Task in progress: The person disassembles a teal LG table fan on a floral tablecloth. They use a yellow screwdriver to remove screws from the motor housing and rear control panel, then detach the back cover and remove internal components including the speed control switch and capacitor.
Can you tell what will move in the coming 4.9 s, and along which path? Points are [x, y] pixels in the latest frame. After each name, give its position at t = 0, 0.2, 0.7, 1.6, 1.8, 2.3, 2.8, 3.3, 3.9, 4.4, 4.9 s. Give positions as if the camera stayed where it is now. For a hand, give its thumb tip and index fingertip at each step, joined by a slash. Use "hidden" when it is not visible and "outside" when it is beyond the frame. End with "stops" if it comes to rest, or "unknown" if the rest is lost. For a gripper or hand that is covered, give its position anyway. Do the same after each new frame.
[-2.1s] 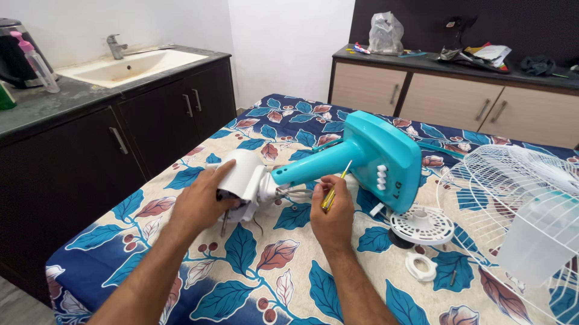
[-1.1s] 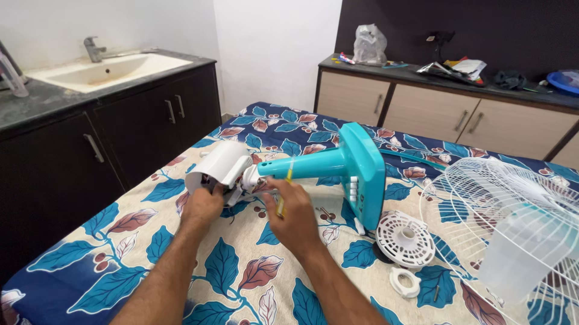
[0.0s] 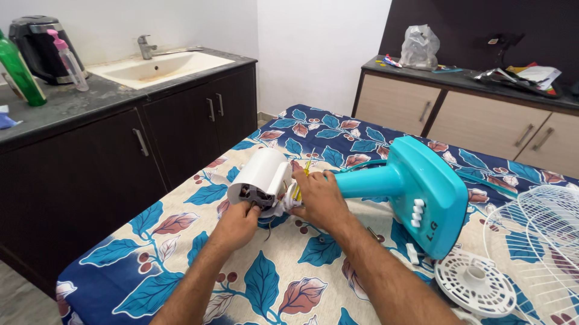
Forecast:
yellow screwdriver: [301, 181] [301, 182] [322, 177] [350, 179] [351, 182] [315, 184] [317, 187] [323, 191] [334, 212] [459, 187] [485, 218]
teal fan base and stand: [412, 190] [412, 189] [414, 186] [438, 190] [441, 193] [445, 192] [445, 192] [445, 192] [445, 192] [445, 192] [438, 182]
white fan motor housing: [261, 180] [259, 179] [262, 173] [256, 173] [254, 173] [260, 176] [263, 176] [261, 175] [270, 172] stops
left hand: [257, 206]/[258, 211] [250, 202]/[256, 210] [250, 200]/[251, 209] [244, 191]/[248, 204] [244, 191]/[246, 203] [247, 192]/[248, 203] [249, 191]/[249, 202] [249, 192]/[248, 202] [262, 192]/[255, 195] [329, 198]/[321, 195] [375, 205]/[346, 179]
right hand: [291, 215]/[295, 176] [293, 211]/[293, 183] [305, 201]/[307, 172] [342, 200]/[338, 179] [335, 206]/[336, 182] [303, 187]/[302, 181] [305, 193]/[303, 183] [310, 199]/[309, 181] [325, 227]/[322, 210] [415, 195]/[432, 175] [450, 202]/[491, 206]

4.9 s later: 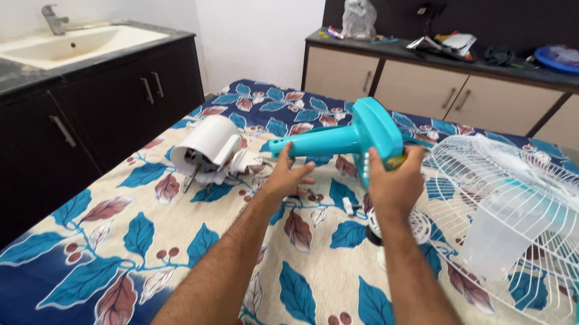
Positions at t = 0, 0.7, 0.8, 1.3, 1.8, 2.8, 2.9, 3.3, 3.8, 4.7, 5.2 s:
yellow screwdriver: [398, 161] [314, 169] [319, 173] [311, 163] [327, 89] [271, 137] [274, 137] [278, 140] [274, 142] [261, 148] [254, 150]
teal fan base and stand: [366, 138] [292, 145] [291, 147] [276, 151] [275, 153] [278, 155] [278, 155] [279, 157] [276, 156] [271, 153] [275, 148]
left hand: [311, 164]/[285, 144] [276, 161]/[267, 155] [273, 158]/[264, 150] [249, 161]/[222, 131] [249, 159]/[220, 130] [250, 160]/[226, 133] [250, 160]/[226, 133] [256, 147]/[244, 108] [254, 152]/[252, 116] [259, 160]/[229, 137] [261, 161]/[229, 143]
right hand: [370, 151]/[402, 150] [321, 161]/[303, 155] [328, 162]/[306, 163] [327, 156]/[316, 157] [350, 88]/[335, 84] [274, 129]/[267, 131] [274, 131]/[267, 132] [277, 139]/[272, 135] [274, 145]/[265, 133] [255, 144]/[276, 163] [255, 143]/[269, 165]

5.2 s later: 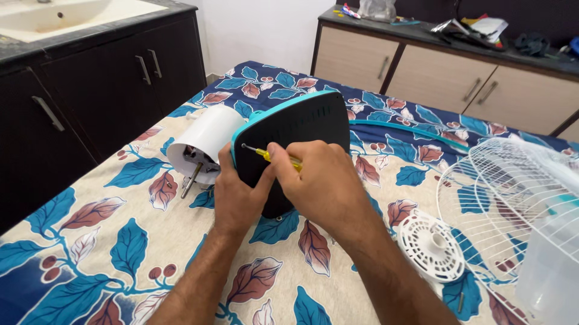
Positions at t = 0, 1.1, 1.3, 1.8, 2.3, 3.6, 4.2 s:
right hand: [271, 148]/[286, 176] [263, 168]/[295, 166] [265, 161]/[295, 172] [261, 154]/[291, 163] [254, 161]/[286, 159] [259, 161]/[285, 158] [269, 167]/[280, 155]

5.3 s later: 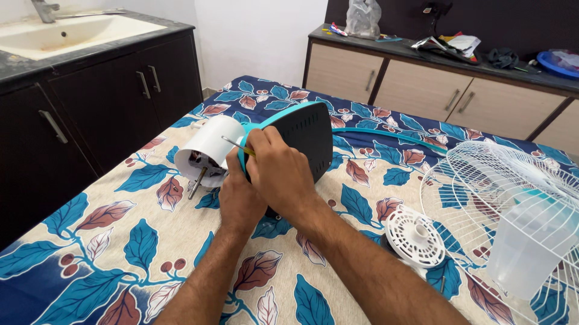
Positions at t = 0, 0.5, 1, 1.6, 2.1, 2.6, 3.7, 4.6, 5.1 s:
yellow screwdriver: [247, 151] [330, 156] [360, 182] [338, 193] [338, 195] [331, 190] [329, 188] [327, 189] [324, 187]
teal fan base and stand: [294, 149] [280, 162] [270, 165] stops
left hand: [268, 172]/[240, 151] [266, 169]/[234, 141] [248, 170]/[212, 131] [301, 153]/[298, 106] [298, 156]/[279, 117] [296, 153]/[275, 119] [296, 147]/[271, 123] [298, 148]/[273, 126] [300, 150]/[274, 125]
right hand: [251, 153]/[255, 147] [329, 166]/[334, 161] [352, 173]/[348, 171] [334, 189]/[333, 189] [332, 192]/[332, 194] [327, 189]/[330, 199] [333, 184]/[332, 200] [330, 186]/[329, 206] [325, 186]/[328, 204]

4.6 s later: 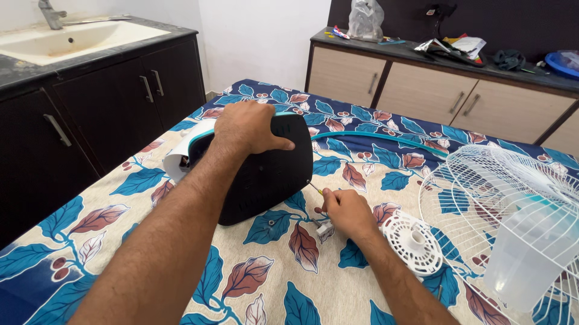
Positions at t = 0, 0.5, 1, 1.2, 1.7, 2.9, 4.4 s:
right hand: [324, 190]/[324, 209] [319, 189]/[323, 208] [317, 189]/[324, 204] [325, 186]/[319, 211] [320, 191]/[329, 204] [315, 193]/[329, 197] [315, 196]/[330, 191]

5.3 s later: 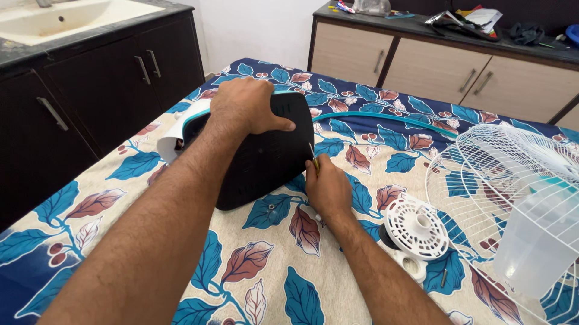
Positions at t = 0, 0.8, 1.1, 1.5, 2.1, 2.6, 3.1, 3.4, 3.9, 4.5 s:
yellow screwdriver: [315, 162] [315, 162] [315, 163] [315, 161] [355, 167] [359, 168] [340, 150] [342, 161] [309, 78] [275, 55]
left hand: [290, 131]/[264, 105] [288, 132]/[262, 104] [289, 133]/[263, 107] [288, 132]/[264, 107] [290, 133]/[265, 107] [294, 134]/[268, 100] [229, 97]/[205, 67] [235, 125]/[215, 88] [241, 126]/[235, 103] [238, 127]/[230, 104]
right hand: [308, 163]/[317, 169] [307, 162]/[315, 167] [308, 163]/[317, 167] [307, 164]/[315, 166] [372, 150]/[356, 153] [365, 154]/[356, 152] [334, 155]/[340, 147] [336, 159]/[338, 152] [315, 66]/[305, 67] [269, 40]/[259, 49]

